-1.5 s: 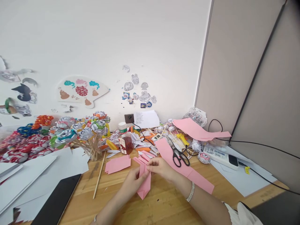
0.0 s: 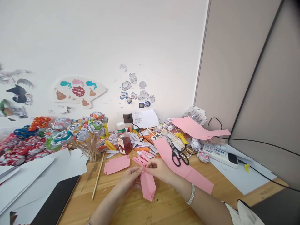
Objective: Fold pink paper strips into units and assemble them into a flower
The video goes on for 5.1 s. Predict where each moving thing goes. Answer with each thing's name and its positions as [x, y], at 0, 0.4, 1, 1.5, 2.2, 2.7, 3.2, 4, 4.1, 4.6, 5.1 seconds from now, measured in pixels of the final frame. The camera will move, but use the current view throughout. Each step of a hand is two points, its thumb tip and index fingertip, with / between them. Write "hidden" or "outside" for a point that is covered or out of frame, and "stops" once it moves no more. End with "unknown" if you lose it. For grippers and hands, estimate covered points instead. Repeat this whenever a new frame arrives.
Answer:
pink paper piece with folded corners: [148, 186] [148, 185] [148, 187] [147, 187] [146, 189] [145, 192] [144, 192] [146, 194] [146, 195] [144, 186] [141, 166]
left hand: [145, 167]/[147, 173] [146, 171]/[146, 176] [147, 172]/[146, 179] [148, 173]/[145, 180] [148, 170]/[144, 179] [148, 172]/[142, 182] [147, 170]/[141, 180] [147, 173]/[142, 181] [147, 173]/[143, 181] [144, 168]/[141, 176] [137, 161]/[134, 163]
right hand: [145, 169]/[146, 170] [145, 170]/[146, 170] [144, 172]/[146, 172] [145, 174]/[146, 175] [146, 174]/[148, 173] [145, 177]/[148, 175] [145, 177]/[147, 177] [145, 179]/[150, 180] [145, 180]/[150, 180] [145, 172]/[151, 176] [147, 165]/[146, 164]

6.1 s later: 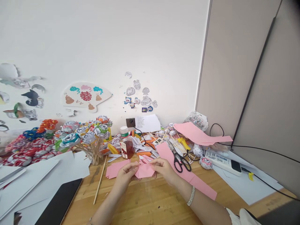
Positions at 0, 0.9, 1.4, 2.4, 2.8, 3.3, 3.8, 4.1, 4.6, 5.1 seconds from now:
pink paper piece with folded corners: [145, 171] [145, 170] [144, 173] [147, 175] [148, 175] [147, 175] [148, 176] [147, 177] [148, 182] [149, 180]
left hand: [140, 167]/[141, 165] [138, 166]/[138, 167] [141, 166]/[140, 169] [146, 172]/[145, 174] [145, 173]/[146, 173] [144, 173]/[145, 171] [147, 173]/[145, 176] [145, 172]/[143, 178] [147, 175]/[145, 183] [147, 175]/[144, 183]
right hand: [151, 166]/[149, 164] [151, 166]/[150, 166] [152, 167]/[149, 167] [150, 169]/[148, 169] [150, 168]/[149, 169] [149, 169]/[148, 169] [150, 170]/[148, 170] [150, 171]/[148, 170] [148, 175]/[147, 176] [149, 173]/[151, 176]

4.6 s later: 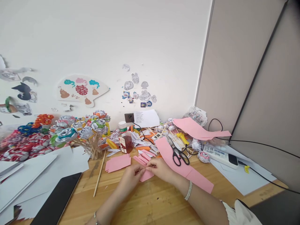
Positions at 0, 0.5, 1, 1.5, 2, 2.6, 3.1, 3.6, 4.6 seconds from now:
pink paper piece with folded corners: [147, 175] [147, 174] [147, 174] [147, 174] [148, 172] [139, 162] [144, 163] [145, 162] [145, 167]
left hand: [146, 169]/[144, 176] [145, 168]/[142, 176] [147, 171]/[145, 176] [146, 172]/[145, 177] [145, 171]/[144, 178] [145, 166]/[141, 167] [141, 161]/[139, 164] [139, 161]/[141, 158] [144, 165]/[142, 168]
right hand: [146, 169]/[145, 170] [148, 167]/[150, 170] [149, 166]/[152, 169] [151, 164]/[148, 163] [152, 163]/[150, 161] [146, 167]/[146, 165] [149, 163]/[149, 161] [150, 160]/[148, 157] [148, 164]/[148, 166]

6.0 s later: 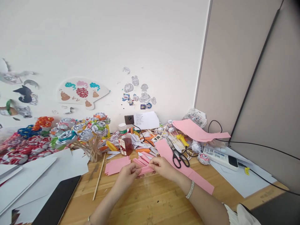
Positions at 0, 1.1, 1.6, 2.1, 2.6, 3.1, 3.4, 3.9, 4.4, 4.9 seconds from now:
left hand: [144, 168]/[142, 172] [145, 170]/[141, 173] [143, 168]/[141, 170] [145, 168]/[143, 167] [144, 169]/[145, 166] [144, 167]/[144, 168] [147, 172]/[145, 173] [149, 172]/[147, 180] [149, 169]/[146, 177] [149, 171]/[147, 177]
right hand: [148, 166]/[149, 169] [152, 166]/[149, 163] [153, 162]/[150, 158] [150, 169]/[149, 164] [150, 166]/[147, 165] [149, 167]/[147, 169] [148, 169]/[146, 165] [147, 170]/[146, 171] [146, 167]/[146, 168] [145, 169]/[147, 173]

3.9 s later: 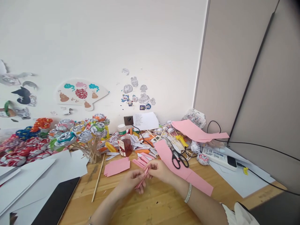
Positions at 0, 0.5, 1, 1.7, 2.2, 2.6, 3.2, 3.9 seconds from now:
pink paper piece with folded corners: [143, 176] [145, 172] [145, 174] [144, 171] [144, 169] [145, 164] [140, 163] [140, 169]
left hand: [148, 173]/[147, 181] [148, 170]/[145, 178] [149, 172]/[147, 178] [147, 171]/[144, 177] [146, 170]/[141, 178] [142, 165]/[140, 171] [134, 160]/[135, 167] [138, 164]/[139, 175]
right hand: [146, 171]/[145, 172] [145, 167]/[145, 169] [144, 170]/[146, 174] [148, 164]/[146, 174] [149, 162]/[150, 168] [152, 157]/[153, 163] [150, 162]/[150, 168] [143, 172]/[147, 179]

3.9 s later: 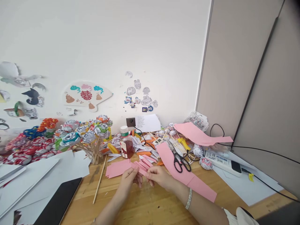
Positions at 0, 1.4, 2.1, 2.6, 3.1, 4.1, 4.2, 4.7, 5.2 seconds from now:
pink paper piece with folded corners: [142, 171] [148, 168] hidden hidden hidden hidden hidden hidden hidden
bunch of folded pink paper units: [145, 164] [145, 164] [143, 164] [137, 156] [135, 149] [136, 144] [136, 144] [127, 144] [128, 144]
left hand: [140, 166]/[140, 177] [122, 166]/[123, 172] [129, 169]/[128, 172] [137, 169]/[139, 169] [142, 169]/[139, 161] [141, 171]/[140, 171] [141, 172]/[140, 169] [139, 170]/[137, 170] [137, 169]/[132, 166]
right hand: [145, 174]/[148, 182] [155, 169]/[152, 170] [147, 173]/[147, 162] [147, 166]/[143, 161] [142, 171]/[140, 164] [146, 175]/[143, 167] [146, 176]/[143, 168] [138, 176]/[136, 174] [137, 176]/[133, 161]

